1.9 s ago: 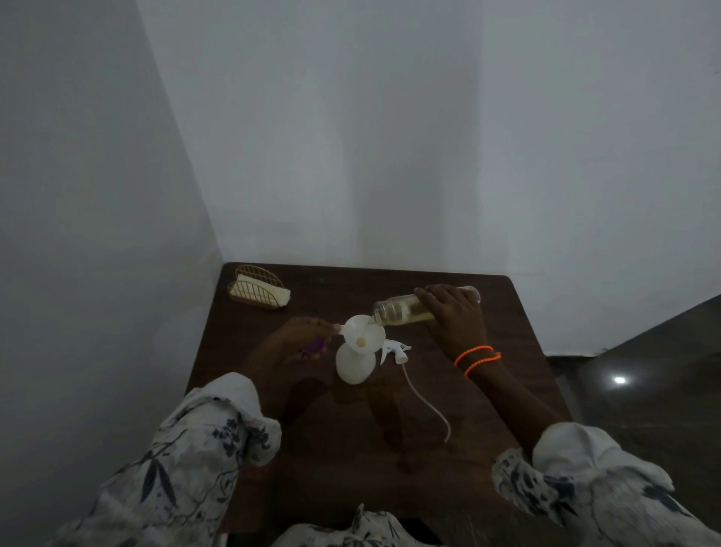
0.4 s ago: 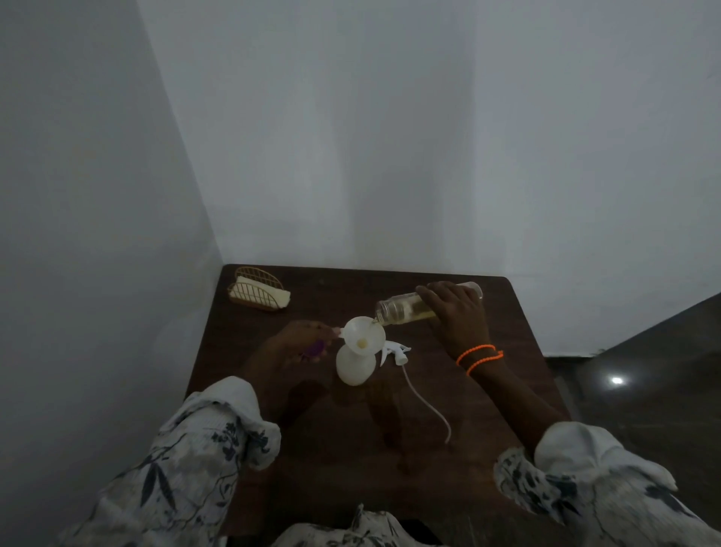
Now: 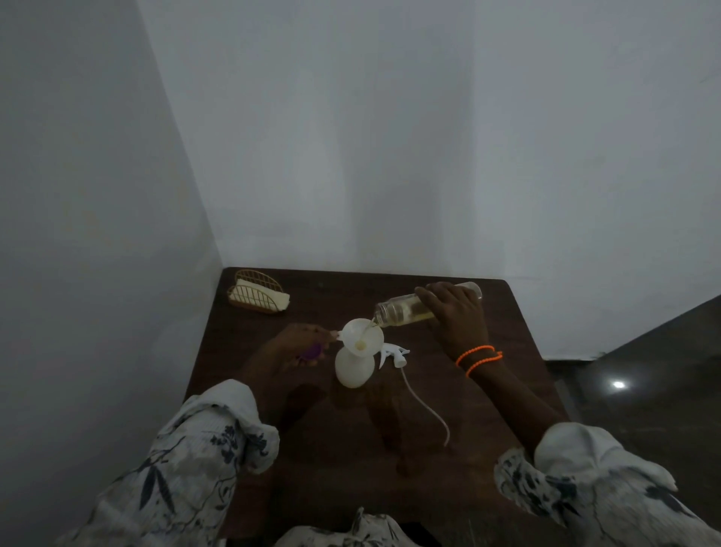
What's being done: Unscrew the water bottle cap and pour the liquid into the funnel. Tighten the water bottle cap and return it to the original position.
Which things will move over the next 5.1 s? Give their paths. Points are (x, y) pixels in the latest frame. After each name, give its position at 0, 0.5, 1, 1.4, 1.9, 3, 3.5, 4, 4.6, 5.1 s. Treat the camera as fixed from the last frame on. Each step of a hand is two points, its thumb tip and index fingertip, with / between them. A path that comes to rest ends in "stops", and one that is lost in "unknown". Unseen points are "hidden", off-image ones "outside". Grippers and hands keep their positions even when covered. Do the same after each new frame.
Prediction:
clear water bottle: (427, 303) (431, 303) (432, 302) (434, 304) (435, 303) (432, 303) (429, 306) (414, 333) (405, 306) (382, 287)
purple bottle cap: (310, 353) (310, 354) (309, 353) (311, 356) (311, 355) (311, 355) (308, 355) (310, 352) (303, 309) (352, 240)
left hand: (334, 335)/(330, 338) (335, 336)/(332, 338) (335, 337)/(333, 339) (335, 339)/(332, 342) (335, 338)/(332, 343) (331, 339)/(328, 344) (331, 338)/(328, 343) (331, 334)/(329, 338) (311, 293)/(303, 295) (364, 242)/(358, 221)
right hand: (432, 321)/(421, 291) (437, 321)/(425, 291) (439, 317)/(426, 290) (439, 321)/(427, 292) (441, 320)/(428, 291) (438, 319)/(425, 291) (437, 320)/(423, 294) (418, 353)/(411, 322) (398, 327)/(409, 293) (372, 307)/(390, 269)

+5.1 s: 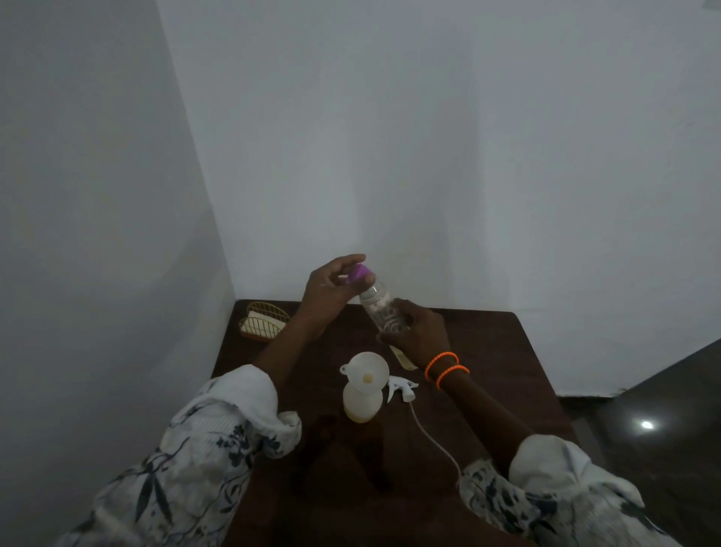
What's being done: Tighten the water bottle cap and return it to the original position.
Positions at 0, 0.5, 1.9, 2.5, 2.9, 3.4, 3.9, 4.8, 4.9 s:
clear water bottle: (388, 319) (389, 323) (382, 294) (381, 291) (376, 291) (364, 289) (359, 288) (329, 293) (329, 297)
purple bottle cap: (358, 274) (361, 284) (378, 239) (382, 237) (378, 239) (363, 241) (361, 239) (333, 266) (331, 269)
left hand: (370, 276)/(364, 257) (373, 295)/(373, 268) (380, 238)/(375, 231) (377, 235)/(370, 232) (362, 231)/(366, 228) (380, 248)/(360, 233) (354, 239)/(348, 236) (322, 266)/(326, 263) (329, 266)/(327, 265)
right hand: (379, 339)/(396, 301) (378, 339)/(392, 300) (369, 304)/(386, 272) (367, 298)/(384, 272) (364, 296)/(378, 273) (354, 295)/(362, 275) (352, 290)/(358, 271) (327, 292)/(333, 282) (326, 291)/(331, 288)

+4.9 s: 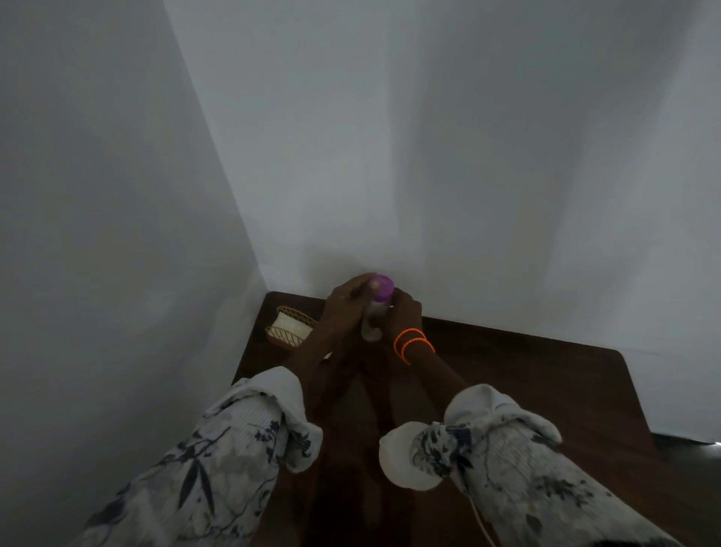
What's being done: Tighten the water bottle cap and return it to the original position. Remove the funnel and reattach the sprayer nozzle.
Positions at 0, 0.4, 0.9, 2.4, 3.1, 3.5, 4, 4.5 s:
white funnel: (413, 455) (413, 455) (413, 455) (422, 447) (430, 398) (412, 347) (404, 334) (406, 331)
left hand: (378, 284)/(377, 277) (384, 284)/(378, 274) (369, 316)/(357, 307) (389, 432)/(392, 428) (402, 371)/(403, 368) (397, 359)/(395, 350) (398, 351)/(394, 349) (398, 350)/(396, 349)
right hand: (372, 310)/(379, 305) (373, 310)/(381, 300) (401, 341)/(413, 322) (445, 433)/(442, 427) (457, 392)/(449, 377) (431, 358)/(426, 351) (417, 341)/(414, 331) (418, 344)/(420, 331)

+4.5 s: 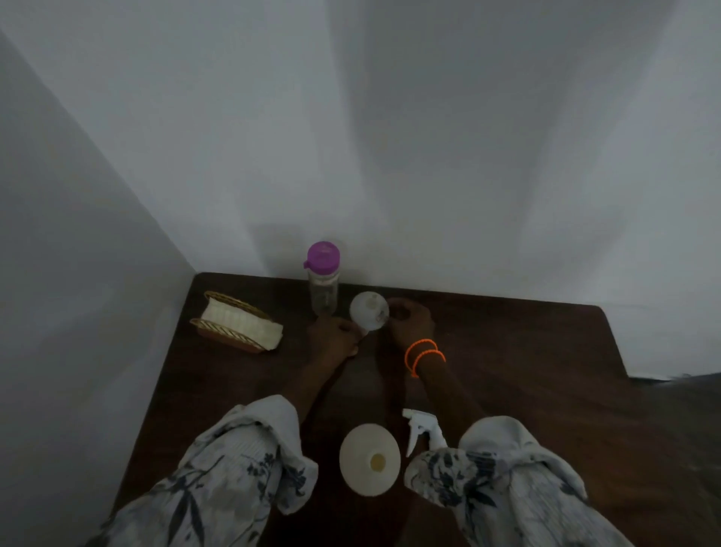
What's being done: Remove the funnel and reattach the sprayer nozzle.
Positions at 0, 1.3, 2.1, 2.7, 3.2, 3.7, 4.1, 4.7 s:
translucent white spray bottle: (370, 459) (377, 456) (357, 450) (373, 468) (373, 467) (393, 453) (405, 448) (410, 455)
white sprayer nozzle with tube: (424, 425) (425, 419) (480, 332) (484, 313) (507, 282) (455, 406) (452, 419) (464, 423)
left hand: (363, 332)/(361, 331) (393, 507)/(368, 412) (371, 505)/(346, 406) (385, 534)/(367, 420) (392, 536)/(371, 426) (414, 519)/(382, 405) (433, 520)/(386, 397) (451, 531)/(389, 393)
right hand: (386, 322)/(387, 307) (424, 434)/(443, 421) (485, 339)/(485, 338) (489, 316)/(488, 313) (504, 321)/(524, 295) (457, 466)/(476, 425) (442, 480)/(465, 446) (413, 492)/(458, 445)

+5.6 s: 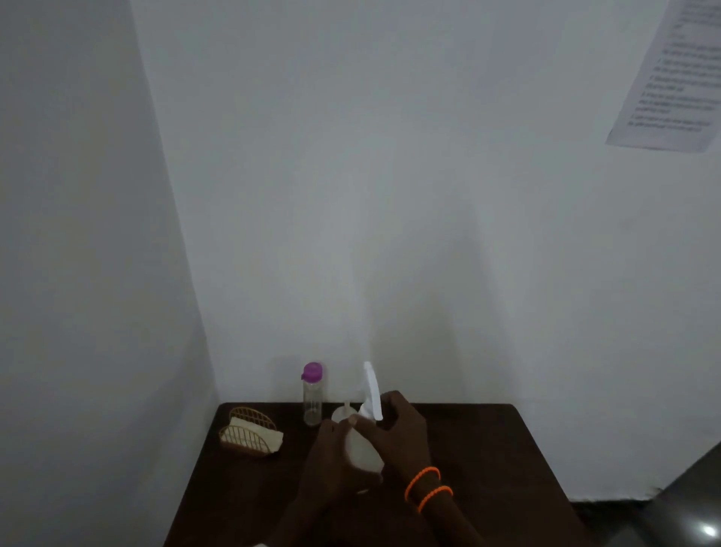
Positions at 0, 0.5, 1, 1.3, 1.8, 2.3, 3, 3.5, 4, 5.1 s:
translucent white spray bottle: (363, 451) (361, 446) (366, 435) (368, 444) (373, 453) (378, 473) (385, 478) (397, 477) (399, 487) outside
white sprayer nozzle with tube: (372, 391) (367, 386) (369, 376) (371, 385) (380, 396) (388, 412) (396, 417) (409, 412) (403, 415) outside
left hand: (385, 473)/(352, 415) (376, 473)/(355, 426) (390, 466)/(357, 407) (386, 472)/(358, 418) (395, 485)/(360, 423) (401, 508)/(366, 441) (406, 507)/(375, 445) (422, 504)/(383, 446) (427, 515)/(383, 470) outside
right hand: (352, 420)/(369, 409) (352, 416)/(364, 397) (359, 409)/(367, 392) (362, 417)/(376, 403) (369, 425)/(375, 413) (369, 441)/(386, 433) (381, 444)/(396, 447) (392, 433)/(401, 434) (394, 441)/(398, 435) outside

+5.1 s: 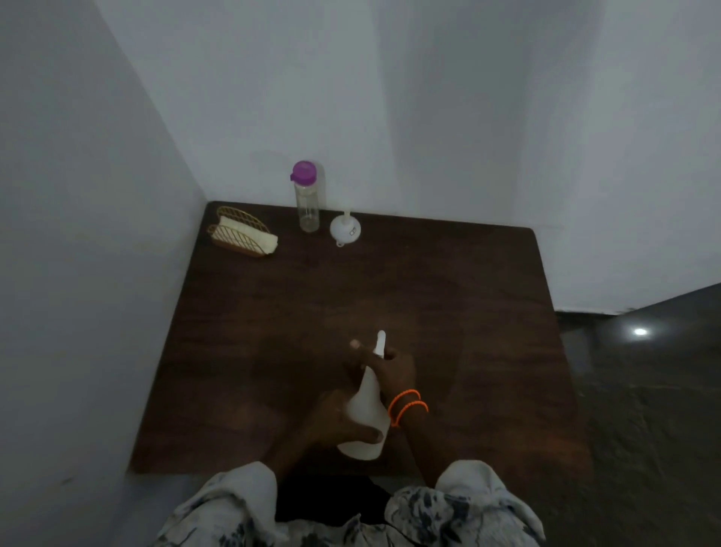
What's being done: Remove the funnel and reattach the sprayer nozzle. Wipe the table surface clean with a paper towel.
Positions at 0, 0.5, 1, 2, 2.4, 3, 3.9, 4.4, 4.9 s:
translucent white spray bottle: (365, 423) (357, 428) (349, 420) (351, 407) (364, 328) (388, 237) (390, 222) stops
white sprayer nozzle with tube: (380, 347) (348, 352) (356, 344) (339, 335) (365, 266) (397, 194) (398, 189) stops
right hand: (352, 348)/(362, 359) (322, 361)/(337, 365) (329, 348)/(344, 360) (311, 352)/(330, 342) (342, 301)/(362, 299) (388, 230)/(400, 215) (389, 231)/(411, 217) (290, 249)/(289, 245) (269, 245)/(269, 238)

